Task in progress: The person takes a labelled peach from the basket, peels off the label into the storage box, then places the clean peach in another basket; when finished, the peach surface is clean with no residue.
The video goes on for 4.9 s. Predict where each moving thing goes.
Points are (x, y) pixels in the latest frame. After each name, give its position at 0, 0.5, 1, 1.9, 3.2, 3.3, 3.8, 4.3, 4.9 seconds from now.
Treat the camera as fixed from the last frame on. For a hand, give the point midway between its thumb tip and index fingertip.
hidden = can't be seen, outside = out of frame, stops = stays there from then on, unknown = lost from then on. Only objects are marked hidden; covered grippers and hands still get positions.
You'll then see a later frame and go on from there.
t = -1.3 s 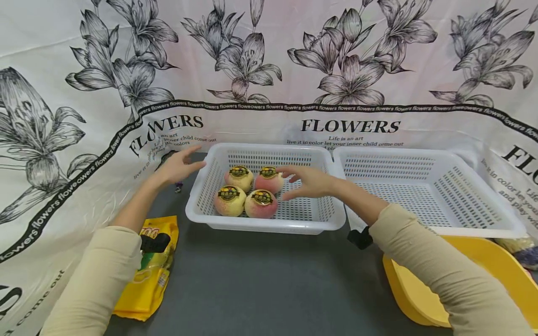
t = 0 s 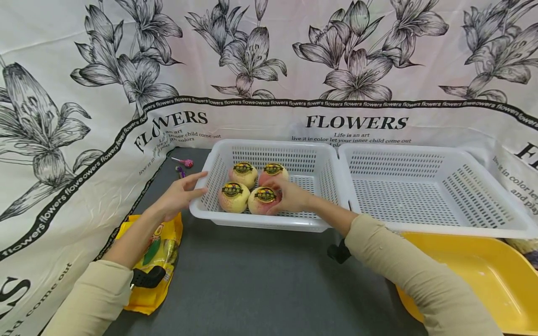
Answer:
pink and yellow peach: (264, 202) (267, 192) (292, 196) (312, 277) stops
black and gold sticker label: (266, 194) (270, 184) (301, 188) (317, 270) stops
left hand: (212, 180) (212, 181) (212, 181) (204, 166) (315, 264) (316, 266) stops
right hand: (268, 199) (272, 188) (300, 194) (319, 271) (323, 264) (327, 255) (329, 253) (325, 253) (326, 260)

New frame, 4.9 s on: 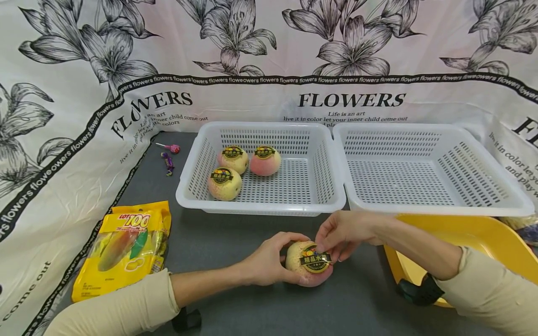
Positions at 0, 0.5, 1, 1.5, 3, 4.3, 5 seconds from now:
pink and yellow peach: (308, 264) (309, 263) (309, 262) (310, 262) (309, 264) (307, 262) (345, 195)
black and gold sticker label: (315, 259) (324, 242) (413, 241) hidden (408, 251) stops
left hand: (312, 259) (311, 257) (311, 256) (310, 257) (310, 258) (196, 176) (196, 177)
right hand: (321, 248) (334, 235) (421, 232) unknown

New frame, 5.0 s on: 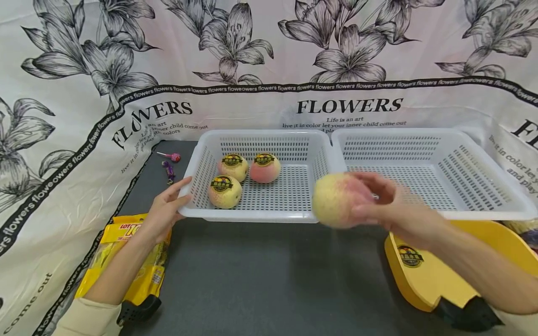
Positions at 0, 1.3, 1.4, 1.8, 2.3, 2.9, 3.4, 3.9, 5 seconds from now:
pink and yellow peach: (340, 201) (363, 150) (362, 152) (361, 162) stops
right hand: (350, 191) (367, 143) (365, 147) (361, 156) (371, 147) (375, 110) (312, 118) (286, 135) (267, 161)

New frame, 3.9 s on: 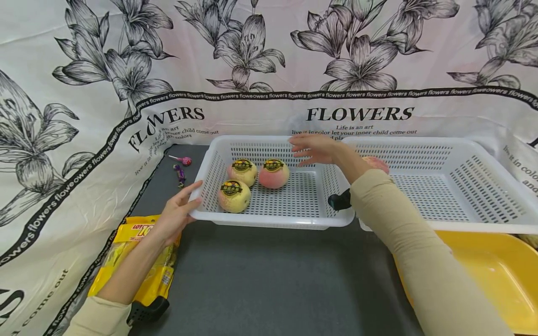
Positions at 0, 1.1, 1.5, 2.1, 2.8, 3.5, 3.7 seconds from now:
pink and yellow peach: (273, 174) (275, 173) (281, 158) (304, 260) (311, 283) stops
black and gold sticker label: (273, 165) (275, 164) (285, 148) (313, 249) (315, 275) stops
left hand: (207, 189) (207, 189) (206, 188) (207, 188) (204, 183) (300, 245) (311, 267)
right hand: (295, 141) (276, 166) (287, 156) (311, 249) (314, 274) stops

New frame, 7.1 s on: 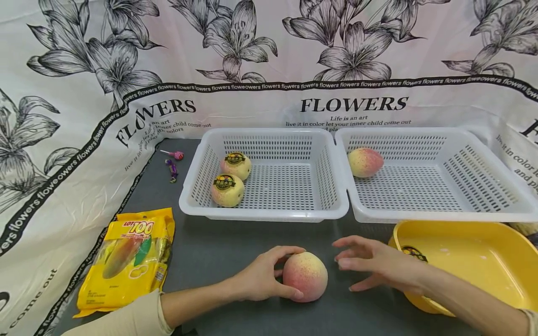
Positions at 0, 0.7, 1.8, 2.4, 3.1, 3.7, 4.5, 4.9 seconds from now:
pink and yellow peach: (305, 277) (304, 277) (306, 273) (381, 172) (376, 194) (371, 196) stops
left hand: (307, 270) (277, 209) (199, 185) stops
right hand: (342, 251) (307, 263) (310, 256) (385, 164) (376, 181) (398, 157) (287, 115) (253, 142)

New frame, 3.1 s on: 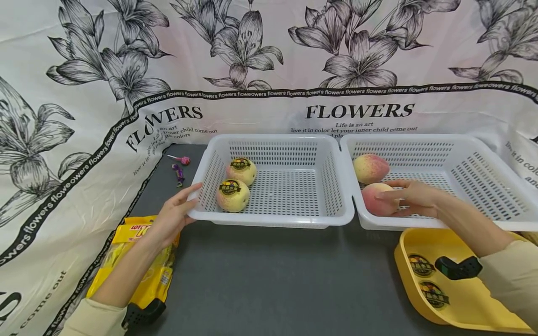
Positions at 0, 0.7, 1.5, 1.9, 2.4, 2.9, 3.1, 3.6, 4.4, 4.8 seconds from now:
pink and yellow peach with label: (241, 171) (241, 171) (241, 171) (241, 171) (241, 171) (245, 164) (250, 148) (296, 200) (311, 276) (312, 277)
left hand: (204, 190) (204, 190) (204, 191) (204, 191) (204, 191) (204, 190) (204, 190) (204, 190) (204, 190) (209, 171)
right hand: (382, 187) (403, 163) (292, 121) (258, 148) (241, 166) (246, 159) (254, 144) (302, 194) (314, 271) (316, 271)

